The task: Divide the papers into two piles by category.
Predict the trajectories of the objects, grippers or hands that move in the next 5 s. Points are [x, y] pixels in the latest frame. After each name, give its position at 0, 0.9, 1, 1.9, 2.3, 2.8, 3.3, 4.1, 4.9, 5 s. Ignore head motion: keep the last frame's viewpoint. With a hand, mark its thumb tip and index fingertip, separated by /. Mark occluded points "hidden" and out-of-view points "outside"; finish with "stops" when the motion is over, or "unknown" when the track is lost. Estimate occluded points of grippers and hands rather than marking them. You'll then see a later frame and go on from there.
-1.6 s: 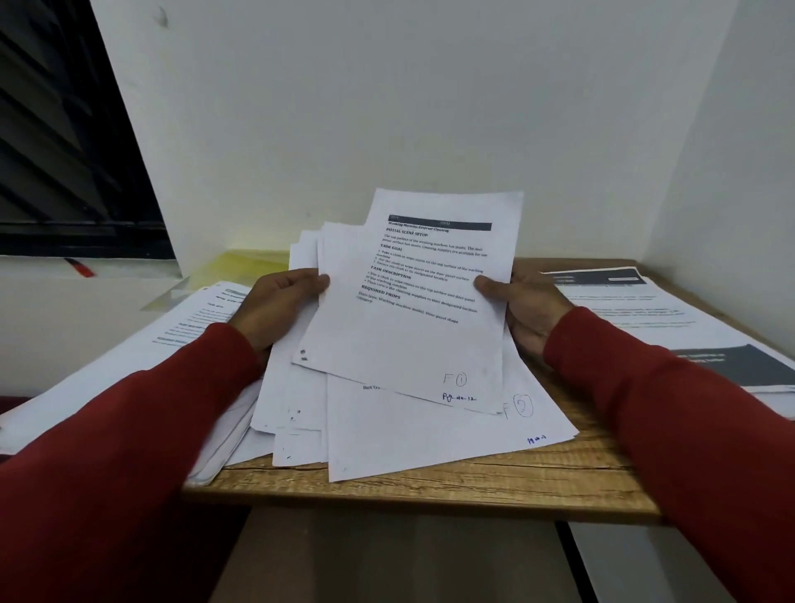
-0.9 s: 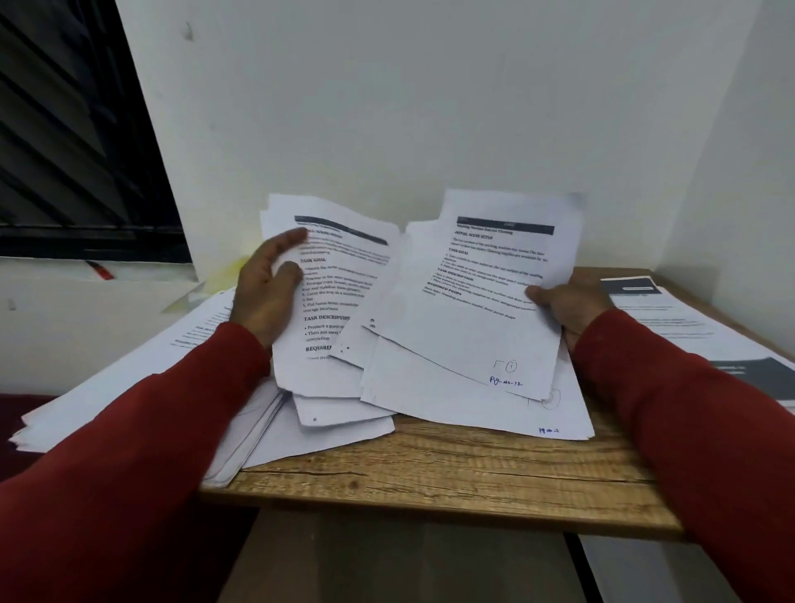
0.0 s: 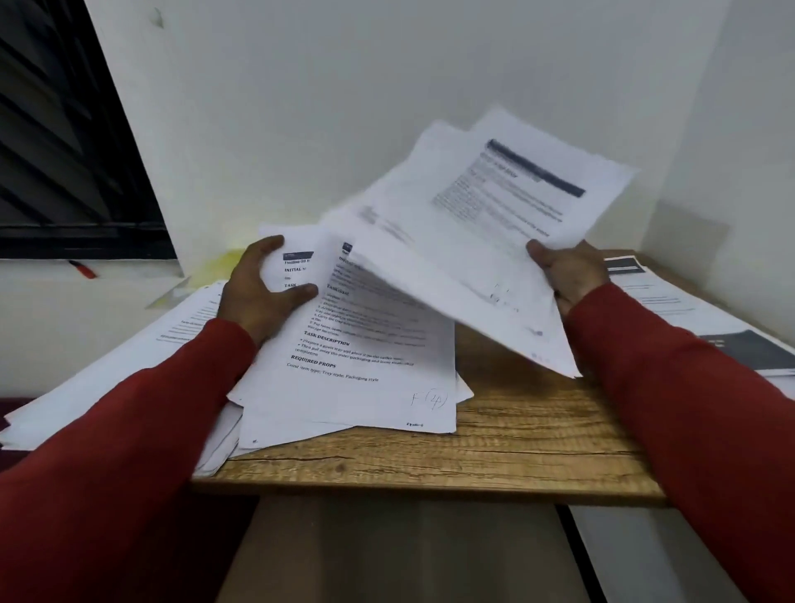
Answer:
stack of printed papers: [354, 342] [350, 355] [352, 357] [371, 378] [371, 377] [376, 377] [381, 377] [345, 370] [385, 383] [396, 389]
printed sheet marked F1: [522, 218] [565, 171] [562, 167] [444, 248] [461, 249] [441, 259] [410, 273] [434, 266] [447, 285] [445, 293]
printed sheet marked F2: hidden hidden hidden [433, 387] [435, 379] [429, 396] [424, 420] [435, 410] [463, 409] [473, 411]
printed sheet marked F4: [360, 336] [399, 243] [407, 245] hidden hidden hidden hidden hidden [290, 332] [279, 325]
left hand: [319, 291]/[285, 243] [321, 268]/[309, 237] [322, 271]/[311, 239] [330, 281]/[335, 254] [317, 296]/[342, 263] [326, 253]/[343, 287] [328, 275]/[340, 278] [321, 265]/[324, 264] [284, 250]/[295, 250] [273, 254]/[282, 245]
right hand: [522, 248]/[528, 239] [556, 211]/[553, 215] [554, 213]/[551, 217] [490, 262]/[492, 241] [500, 264]/[500, 247] [484, 267]/[479, 248] [474, 268]/[467, 252] [480, 269]/[476, 253] [487, 287]/[485, 267] [486, 290]/[484, 271]

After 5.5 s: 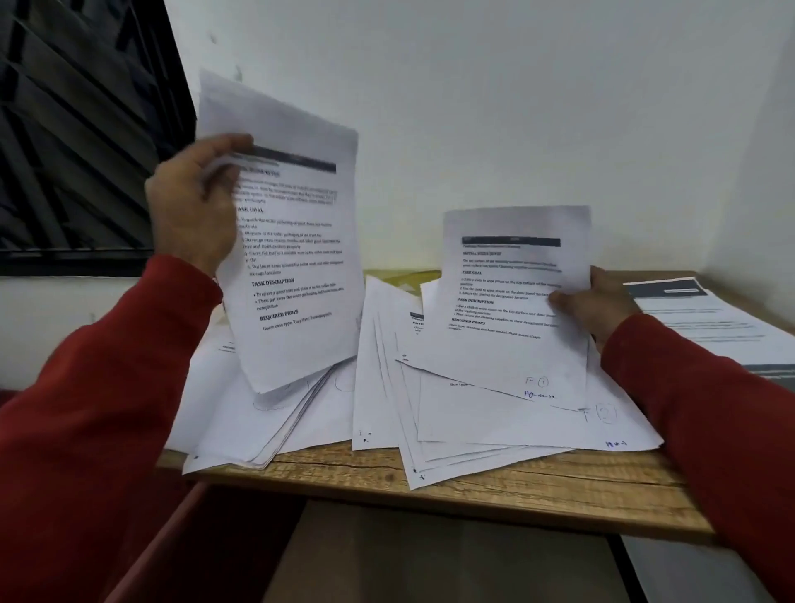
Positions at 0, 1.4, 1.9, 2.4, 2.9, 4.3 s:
stack of printed papers: [441, 398] [445, 461] stops
printed sheet marked F1: [507, 305] [501, 266] [482, 347] [501, 320] [477, 331] [475, 363]
printed sheet marked F2: [522, 416] hidden [537, 458] [535, 424] [533, 438] [538, 462]
printed sheet marked F4: [286, 236] [328, 378] [318, 378] [328, 373] [316, 386] [312, 386]
left hand: [231, 172]/[248, 141] [296, 318]/[312, 303] [298, 321]/[314, 308] [293, 315]/[306, 298] [294, 322]/[307, 308] [299, 326]/[313, 312]
right hand: [547, 298]/[551, 285] [531, 305]/[530, 291] [502, 330]/[504, 299] [540, 293]/[546, 287] [507, 319]/[506, 294] [497, 328]/[493, 299]

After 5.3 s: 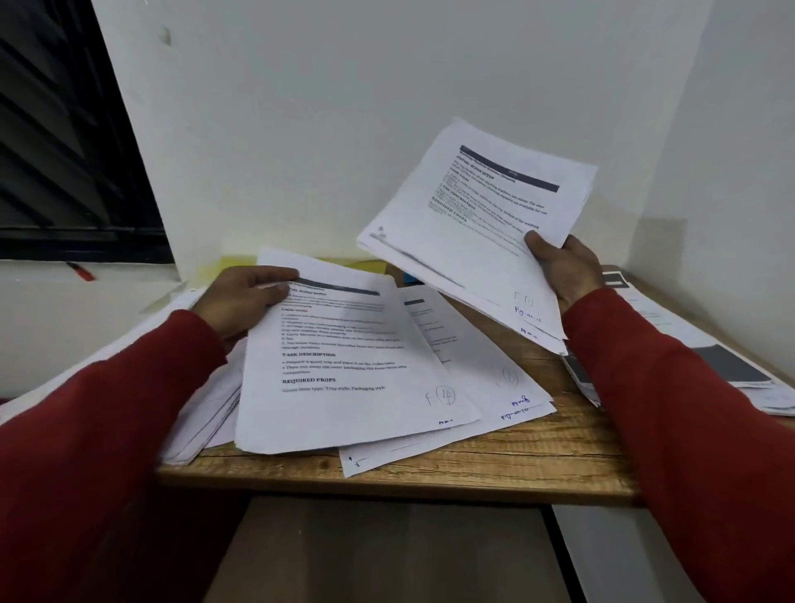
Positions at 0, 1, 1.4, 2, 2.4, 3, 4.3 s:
stack of printed papers: [466, 379] [466, 379] [466, 379] [466, 379] [466, 379] [401, 357] [414, 366]
printed sheet marked F1: [487, 224] [409, 296] [519, 225] [484, 232] [427, 296] [425, 330] [436, 342]
printed sheet marked F2: hidden [436, 431] [440, 387] [444, 332] [431, 412] hidden hidden
printed sheet marked F3: hidden hidden [375, 342] [378, 356] [309, 364] hidden hidden
printed sheet marked F4: [342, 354] [319, 442] [308, 453] [310, 454] [315, 456] hidden hidden
left hand: [285, 293]/[299, 279] [322, 289]/[330, 304] [298, 295]/[298, 305] [296, 302]/[302, 316] [298, 300]/[310, 290] [337, 291]/[348, 270] [308, 308]/[288, 304]
right hand: [525, 237]/[527, 234] [453, 273]/[449, 259] [546, 241]/[549, 244] [520, 247]/[519, 245] [471, 278]/[465, 272] [452, 302]/[450, 278] [457, 326]/[451, 283]

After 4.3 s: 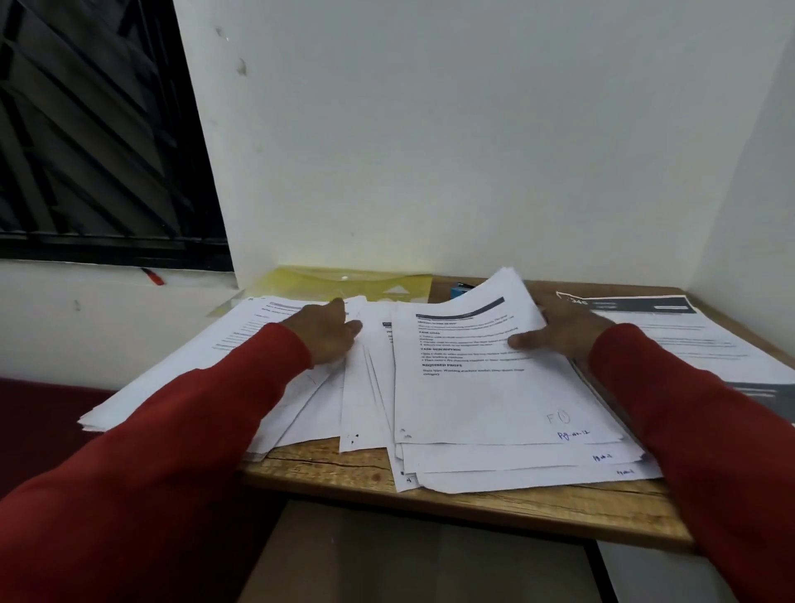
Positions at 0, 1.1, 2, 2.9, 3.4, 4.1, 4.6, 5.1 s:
stack of printed papers: [472, 385] [485, 117] [490, 214] [463, 294] [452, 243] [457, 250] [454, 277] [428, 216]
printed sheet marked F1: [484, 361] [468, 178] [471, 241] [482, 223] [618, 209] hidden hidden hidden
printed sheet marked F2: hidden hidden hidden [453, 345] [430, 245] [434, 247] [454, 240] [573, 229]
left hand: [360, 321]/[341, 316] [399, 148]/[364, 143] [409, 258]/[393, 244] [393, 273]/[409, 282] [376, 262]/[393, 262] [377, 263]/[406, 267] [384, 262]/[395, 265] [361, 244]/[373, 234]
right hand: [507, 345]/[501, 302] [524, 210]/[535, 173] [518, 282]/[524, 252] [535, 249]/[522, 255] [648, 245]/[643, 269] [498, 271]/[488, 265] [517, 253]/[515, 262] [610, 253]/[602, 266]

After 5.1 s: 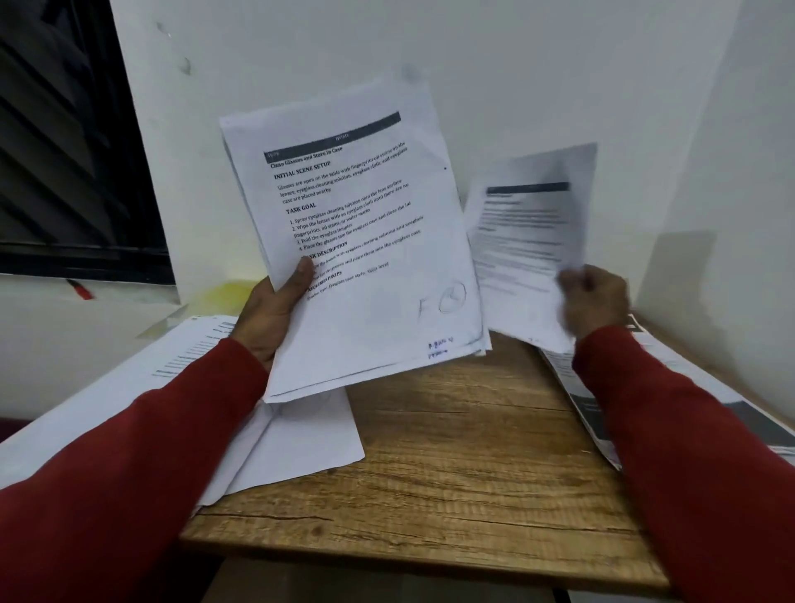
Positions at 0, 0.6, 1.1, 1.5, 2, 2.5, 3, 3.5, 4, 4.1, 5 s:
stack of printed papers: [360, 242] [388, 284] [370, 294] [369, 254] [382, 290] [369, 288] [363, 270] [378, 290] [360, 258] [358, 256] [367, 283]
printed sheet marked F3: [360, 236] [388, 278] [437, 239] [527, 247] hidden hidden hidden hidden hidden hidden hidden
printed sheet marked F4: hidden hidden [333, 276] [369, 252] [382, 282] [477, 239] [467, 246] hidden hidden hidden hidden
printed sheet marked F5: hidden hidden hidden hidden hidden [367, 270] [360, 262] [377, 278] [556, 232] [559, 248] [459, 253]
printed sheet marked F6: hidden hidden hidden hidden hidden hidden hidden hidden [360, 240] [358, 238] [364, 271]
left hand: [309, 261]/[323, 251] [332, 285]/[345, 282] [330, 281]/[340, 280] [315, 269]/[328, 259] [326, 285]/[336, 284] [323, 280]/[330, 278] [312, 276]/[320, 271] [329, 286]/[339, 281] [316, 273]/[327, 263] [314, 269]/[326, 258] [315, 282]/[325, 277]
right hand: [563, 273]/[556, 287] [471, 259]/[447, 275] [508, 263]/[506, 285] [547, 275]/[541, 269] [468, 253]/[448, 273] [542, 275]/[541, 282] [470, 281]/[464, 265] [447, 288]/[454, 285] [575, 272]/[574, 299] [583, 277]/[578, 299] [458, 292]/[450, 284]

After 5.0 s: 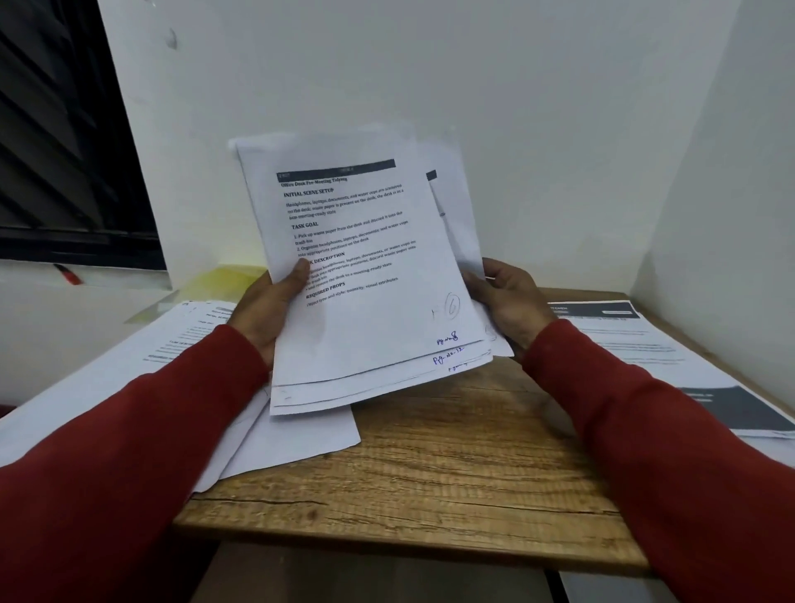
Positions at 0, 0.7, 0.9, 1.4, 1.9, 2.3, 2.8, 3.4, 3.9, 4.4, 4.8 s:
stack of printed papers: [363, 267] [380, 281] [383, 276] [367, 254] [357, 263] [383, 291] [361, 259] [375, 275] [382, 293] [378, 327] [368, 259]
printed sheet marked F1: hidden hidden hidden hidden hidden hidden hidden [413, 381] [401, 398] [384, 352] [368, 253]
printed sheet marked F6: [360, 255] [380, 260] [386, 258] [553, 235] [454, 226] hidden hidden hidden hidden hidden hidden
printed sheet marked F7: hidden hidden hidden [364, 235] [351, 245] [380, 272] [541, 211] [462, 225] hidden hidden hidden
printed sheet marked F8: hidden hidden hidden hidden hidden hidden [358, 216] [366, 250] [376, 262] [418, 234] [516, 231]
left hand: [310, 265]/[320, 260] [323, 262]/[332, 265] [318, 255]/[329, 264] [305, 246]/[315, 246] [297, 255]/[308, 255] [322, 265]/[333, 269] [303, 251]/[315, 242] [311, 258]/[318, 255] [320, 270]/[330, 270] [325, 269]/[323, 241] [301, 247]/[297, 217]
right hand: [456, 276]/[447, 268] [457, 269]/[464, 273] [451, 276]/[454, 280] [590, 262]/[589, 288] [461, 269]/[448, 271] [449, 275]/[466, 274] [587, 253]/[589, 277] [464, 274]/[458, 269] [467, 256]/[446, 268] [484, 260]/[478, 278] [549, 263]/[540, 273]

